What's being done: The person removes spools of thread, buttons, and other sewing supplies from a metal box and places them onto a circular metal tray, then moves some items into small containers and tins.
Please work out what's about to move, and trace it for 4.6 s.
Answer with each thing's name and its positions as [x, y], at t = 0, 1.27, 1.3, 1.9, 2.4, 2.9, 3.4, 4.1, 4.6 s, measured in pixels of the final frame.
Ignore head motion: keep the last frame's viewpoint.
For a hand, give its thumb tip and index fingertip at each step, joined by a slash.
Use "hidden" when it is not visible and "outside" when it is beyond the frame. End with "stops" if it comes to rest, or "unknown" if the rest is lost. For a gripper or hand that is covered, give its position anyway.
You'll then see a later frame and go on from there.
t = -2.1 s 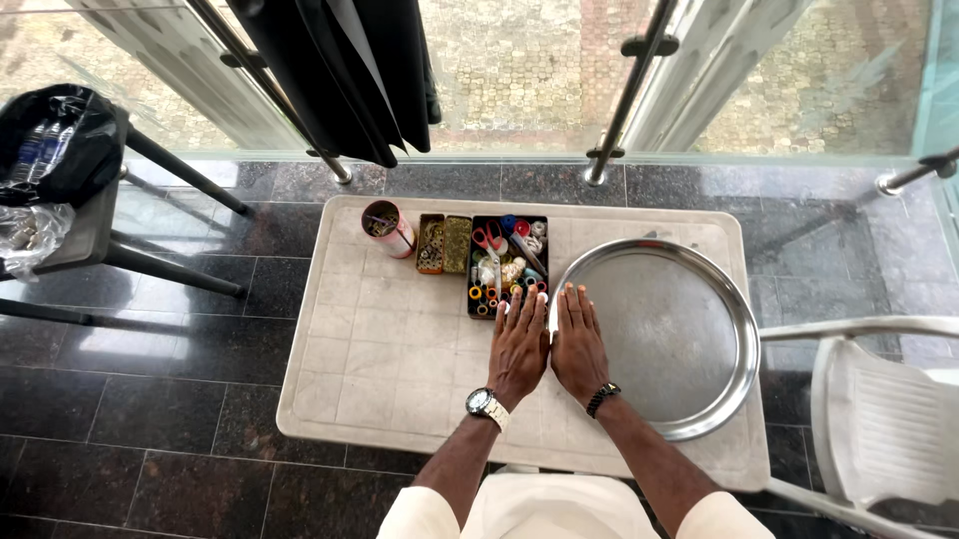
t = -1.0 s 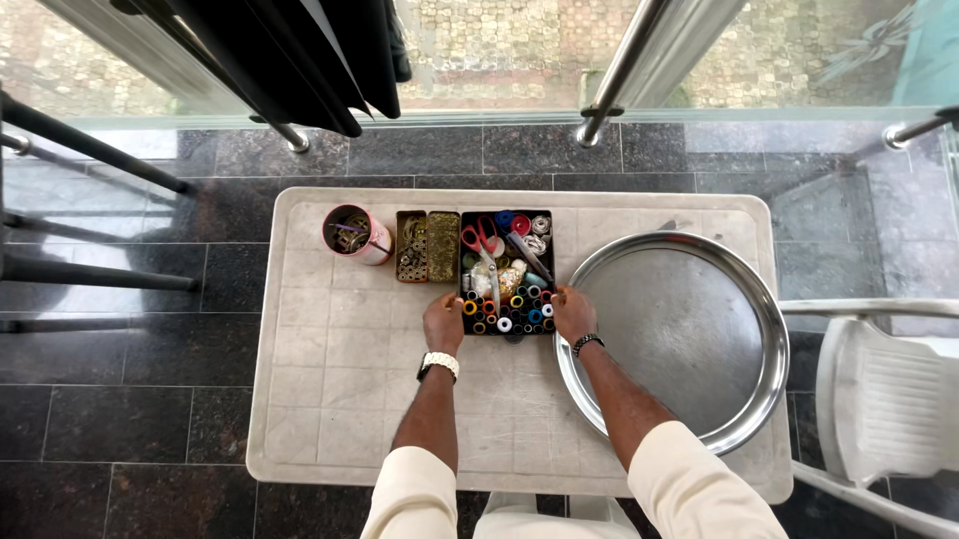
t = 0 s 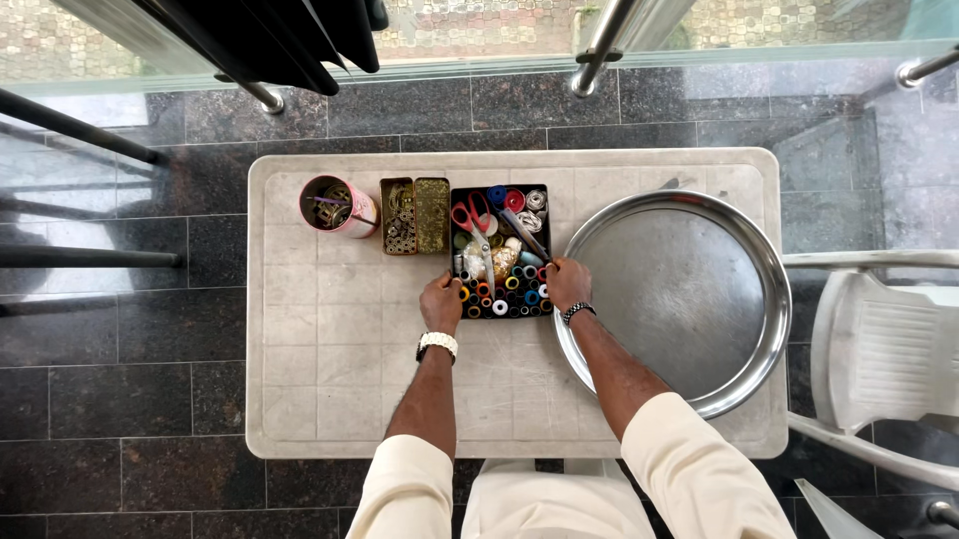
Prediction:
rectangular metal sewing box: [501, 252] [501, 252] [501, 252] [502, 250] [508, 250] [543, 270] [584, 274] [590, 276] [595, 280]
bright blue thread spool: [530, 298] [530, 298] [530, 298] [530, 298] [530, 298] [587, 320] hidden hidden hidden
red-handled scissors: [477, 229] [477, 229] [477, 229] [477, 229] [477, 229] [524, 243] [577, 248] [585, 251] [588, 256]
left hand: [459, 278]/[454, 270] [513, 294]/[505, 262] [512, 295]/[505, 262] [462, 271]/[458, 275] [463, 269]/[454, 265] [506, 284]/[503, 278] [555, 292]/[542, 276] [563, 297]/[550, 281] [563, 301]/[548, 283]
right hand: [552, 264]/[554, 267] [512, 275]/[510, 261] [511, 275]/[510, 260] [554, 260]/[561, 261] [558, 271]/[557, 273] [592, 288]/[592, 294] [603, 298]/[617, 287] [598, 311]/[606, 291] [608, 305]/[614, 298]

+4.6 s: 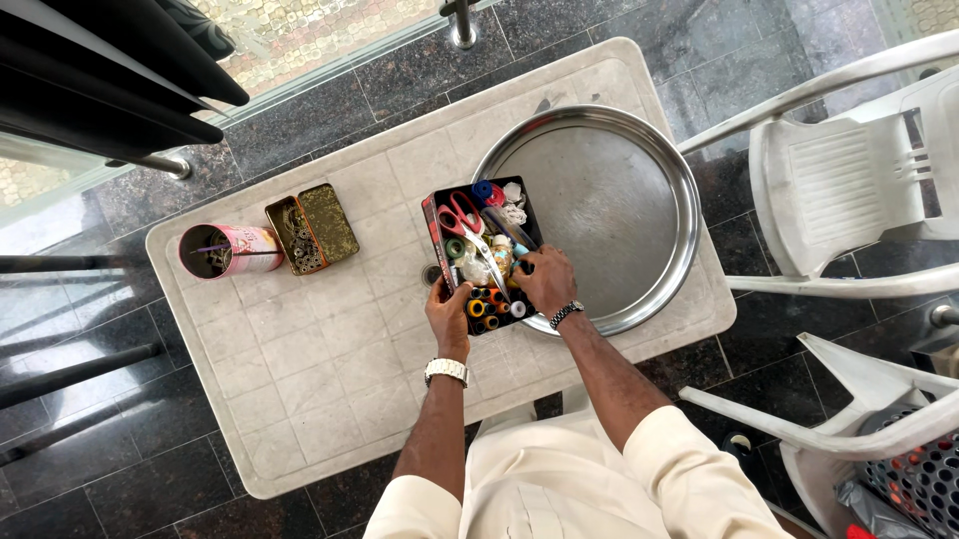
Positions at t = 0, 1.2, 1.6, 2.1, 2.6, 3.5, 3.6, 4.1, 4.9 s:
rectangular metal sewing box: [485, 255] [496, 260] [484, 259] [413, 266] [404, 262] stops
teal thread spool: hidden [594, 193] [537, 149] stops
pale lavender thread spool: hidden [591, 210] [509, 198] stops
red-handled scissors: [472, 234] [473, 236] [465, 235] [386, 251] stops
left hand: [468, 284]/[454, 270] [466, 286]/[458, 273] [460, 284]/[455, 274] [387, 301]/[386, 288] [384, 287]/[382, 285] [438, 318]/[420, 289] [438, 319]/[420, 291] [427, 307]/[417, 290] [437, 308]/[431, 291]
right hand: [517, 270]/[523, 260] [589, 209]/[603, 197] [520, 273]/[524, 260] [446, 301]/[445, 265] [437, 313]/[445, 283] [443, 305]/[439, 296] [443, 308]/[438, 296] [445, 300]/[436, 284] [442, 301]/[436, 284]

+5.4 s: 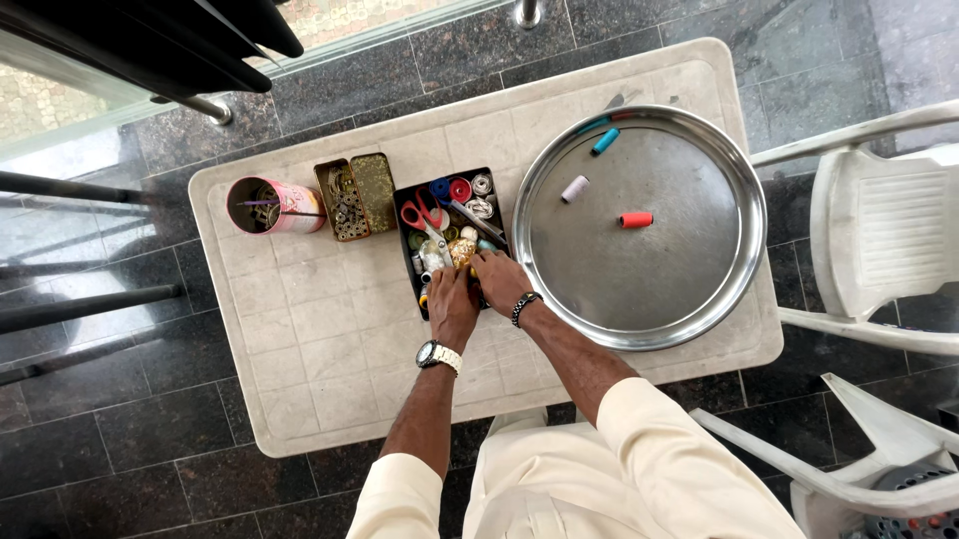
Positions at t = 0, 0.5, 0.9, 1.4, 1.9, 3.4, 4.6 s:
yellow thread spool: hidden hidden hidden [477, 270] [580, 220] [658, 176] [658, 176]
lime green thread spool: hidden hidden hidden hidden [569, 236] [656, 201] [656, 201]
left hand: [473, 285]/[467, 265] [474, 287]/[470, 267] [475, 285]/[469, 267] [477, 272]/[469, 260] [531, 266]/[519, 245] [499, 303]/[495, 272] [483, 308]/[481, 283]
right hand: [482, 276]/[476, 263] [481, 273]/[476, 265] [484, 271]/[479, 268] [480, 277]/[474, 261] [582, 232]/[583, 213] [540, 276]/[535, 260] [497, 302]/[493, 279]

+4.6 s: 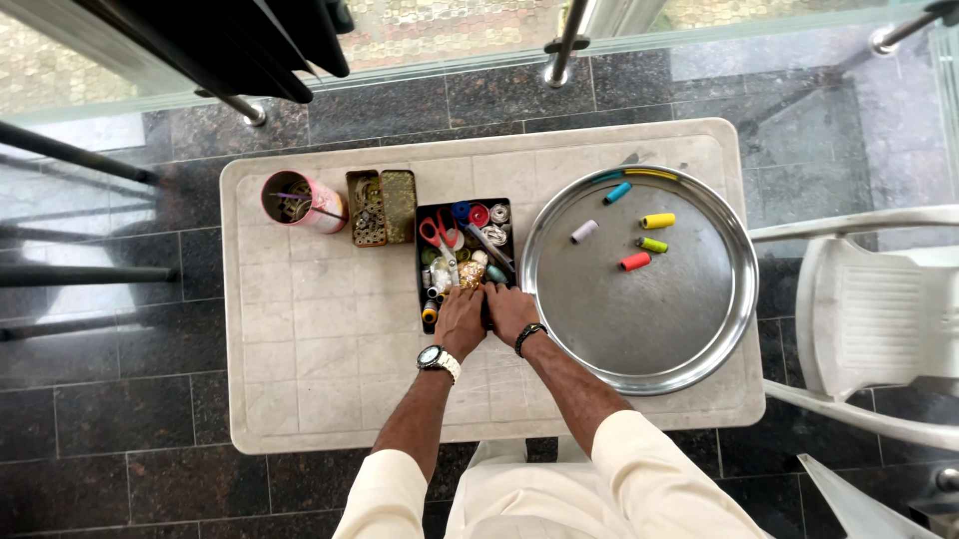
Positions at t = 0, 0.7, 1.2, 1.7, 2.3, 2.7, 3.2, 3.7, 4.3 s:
left hand: [480, 318]/[481, 293] [478, 311]/[479, 291] [478, 310]/[480, 288] [481, 306]/[481, 291] [482, 302]/[479, 287] [481, 292]/[479, 282] [489, 293]/[489, 283] [480, 300]/[480, 287] [438, 291]/[435, 274]
right hand: [493, 314]/[493, 291] [496, 312]/[487, 286] [495, 309]/[486, 280] [488, 304]/[484, 278] [486, 304]/[488, 279] [492, 292]/[505, 271] [492, 296]/[501, 271] [495, 307]/[499, 272] [515, 291]/[520, 276]

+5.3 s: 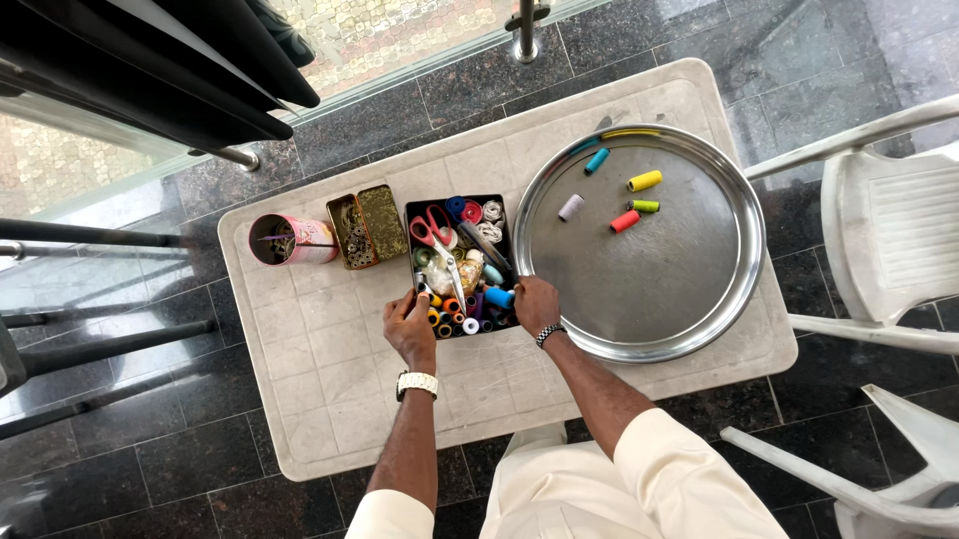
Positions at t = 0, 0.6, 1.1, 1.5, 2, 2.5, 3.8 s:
rectangular metal sewing box: [463, 266] [502, 250] [553, 225] [570, 210] [585, 200] [600, 197] [600, 206]
bright blue thread spool: [498, 296] [532, 291] [570, 279] [587, 272] hidden hidden hidden
red-handled scissors: [437, 243] [484, 221] [544, 193] [579, 183] [621, 172] [632, 185] [632, 185]
left hand: [423, 295]/[415, 287] [461, 270]/[450, 259] [530, 240]/[516, 229] [573, 232]/[557, 208] [595, 227]/[591, 176] [625, 234]/[622, 196] [636, 221]/[638, 194]
right hand: [518, 285]/[520, 286] [547, 279]/[549, 275] [573, 270]/[571, 265] [578, 262]/[568, 254] [587, 259]/[580, 252] [590, 257]/[583, 255] [599, 247]/[621, 207]

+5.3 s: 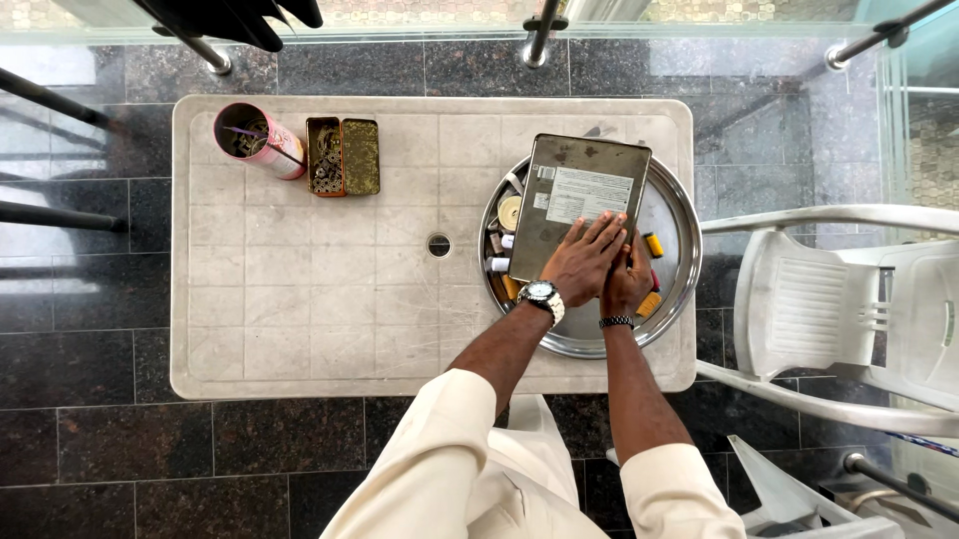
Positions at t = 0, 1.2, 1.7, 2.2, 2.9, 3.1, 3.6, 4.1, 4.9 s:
rectangular metal sewing box: [580, 210] [546, 216] [541, 216] [459, 222] [440, 217] [437, 216] [434, 206] stops
left hand: [607, 263]/[622, 228] [545, 215]/[514, 199] [495, 221]/[468, 194] [410, 238]/[393, 203] [398, 247]/[386, 194] [396, 244]/[382, 191] [393, 246]/[384, 196] [385, 232]/[388, 191] [436, 245]/[425, 204]
right hand: [628, 246]/[637, 228] [571, 264]/[587, 230] [596, 229]/[603, 201] [519, 244]/[518, 197] [487, 249]/[496, 201] [485, 247]/[494, 202] [478, 250]/[480, 207] [482, 246]/[480, 205] [495, 248]/[490, 209]

